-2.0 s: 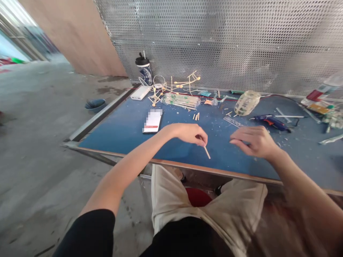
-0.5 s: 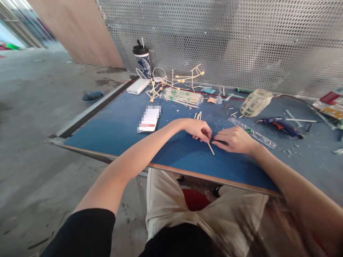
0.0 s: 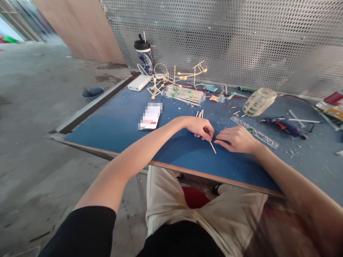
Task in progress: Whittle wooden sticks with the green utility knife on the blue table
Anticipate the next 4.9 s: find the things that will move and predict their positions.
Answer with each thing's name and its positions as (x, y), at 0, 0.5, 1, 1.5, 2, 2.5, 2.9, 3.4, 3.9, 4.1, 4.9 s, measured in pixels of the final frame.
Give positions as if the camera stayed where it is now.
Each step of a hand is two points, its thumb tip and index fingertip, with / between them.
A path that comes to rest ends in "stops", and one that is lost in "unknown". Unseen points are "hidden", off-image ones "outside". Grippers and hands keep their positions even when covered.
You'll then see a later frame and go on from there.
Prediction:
thin wooden stick: (212, 145) (213, 145) (211, 148) (210, 152) stops
right hand: (218, 143)/(219, 143) (218, 142)/(219, 143) (218, 144)/(216, 144) (217, 148)/(218, 148) (217, 148)/(217, 148) (217, 148)/(218, 148) (214, 149)/(213, 149) (216, 148)/(217, 149) stops

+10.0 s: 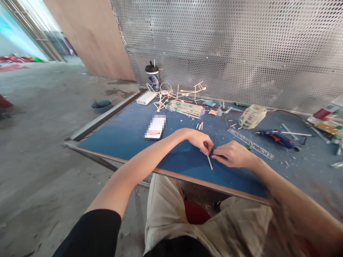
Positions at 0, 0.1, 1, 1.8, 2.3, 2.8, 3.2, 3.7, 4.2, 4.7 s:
thin wooden stick: (209, 160) (209, 160) (209, 160) (214, 140) (211, 131) (210, 129) (211, 132) stops
green and black utility knife: (230, 153) (230, 153) (230, 153) (244, 138) (241, 126) (225, 136) stops
left hand: (208, 157)/(207, 156) (208, 157)/(207, 156) (208, 156)/(207, 156) (215, 140)/(213, 140) (215, 126)/(216, 123) (212, 124)/(211, 124) (214, 125)/(213, 125) (214, 126)/(214, 126) stops
right hand: (215, 158)/(215, 158) (215, 158)/(216, 158) (215, 158)/(216, 158) (249, 128)/(242, 128) (235, 128)/(232, 124) (221, 138)/(220, 134) stops

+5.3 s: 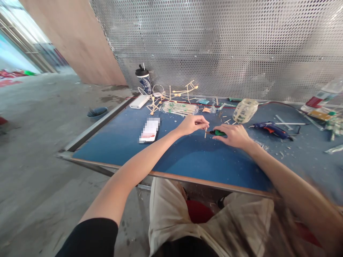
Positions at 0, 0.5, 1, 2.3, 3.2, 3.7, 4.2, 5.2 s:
thin wooden stick: (206, 131) (205, 131) (205, 131) (206, 131) (189, 132) (166, 174) (183, 166) (206, 124)
green and black utility knife: (219, 133) (219, 133) (219, 132) (219, 132) (245, 138) (290, 170) (279, 171) (220, 122)
left hand: (209, 126)/(209, 125) (209, 126)/(209, 126) (209, 126)/(209, 126) (209, 125)/(210, 126) (191, 127)/(192, 125) (160, 167)/(161, 163) (181, 159)/(181, 154) (209, 119)/(207, 117)
right hand: (214, 138)/(214, 129) (214, 137)/(214, 129) (214, 137)/(214, 129) (214, 136)/(212, 127) (238, 145)/(237, 133) (282, 173)/(281, 159) (274, 175)/(270, 160) (213, 119)/(218, 128)

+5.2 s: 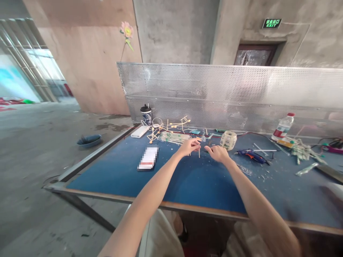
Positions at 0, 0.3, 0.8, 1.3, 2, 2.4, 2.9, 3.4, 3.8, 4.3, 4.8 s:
thin wooden stick: (199, 151) (199, 151) (199, 151) (200, 151) (201, 152) (206, 140) (209, 140) stops
green and black utility knife: (211, 149) (211, 149) (212, 150) (211, 149) (212, 150) (219, 143) (224, 142) (215, 145) (212, 145) stops
left hand: (202, 147)/(200, 145) (201, 146)/(201, 146) (201, 147)/(200, 146) (203, 148)/(202, 147) (204, 147)/(202, 147) (201, 134)/(200, 134) (207, 142)/(208, 139) (207, 141)/(209, 143) (207, 143)/(208, 143) stops
right hand: (205, 147)/(211, 155) (206, 147)/(211, 154) (207, 148)/(210, 154) (206, 148)/(209, 153) (207, 148)/(211, 155) (212, 141)/(211, 143) (216, 138)/(216, 142) (213, 139)/(211, 143) (213, 140)/(211, 150) stops

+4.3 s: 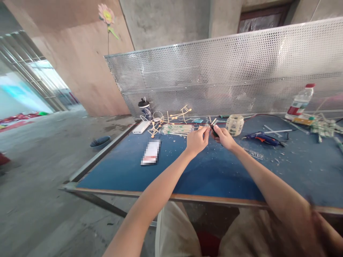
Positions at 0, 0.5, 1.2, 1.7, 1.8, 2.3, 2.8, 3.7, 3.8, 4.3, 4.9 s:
right hand: (215, 126)/(215, 138) (214, 127)/(215, 140) (213, 127)/(208, 128) (212, 129)/(211, 117) (213, 129)/(212, 116) (212, 130)/(211, 123) (214, 128)/(212, 128) (213, 129)/(211, 125) (213, 130)/(212, 120) (213, 130)/(213, 125) (213, 128)/(213, 125)

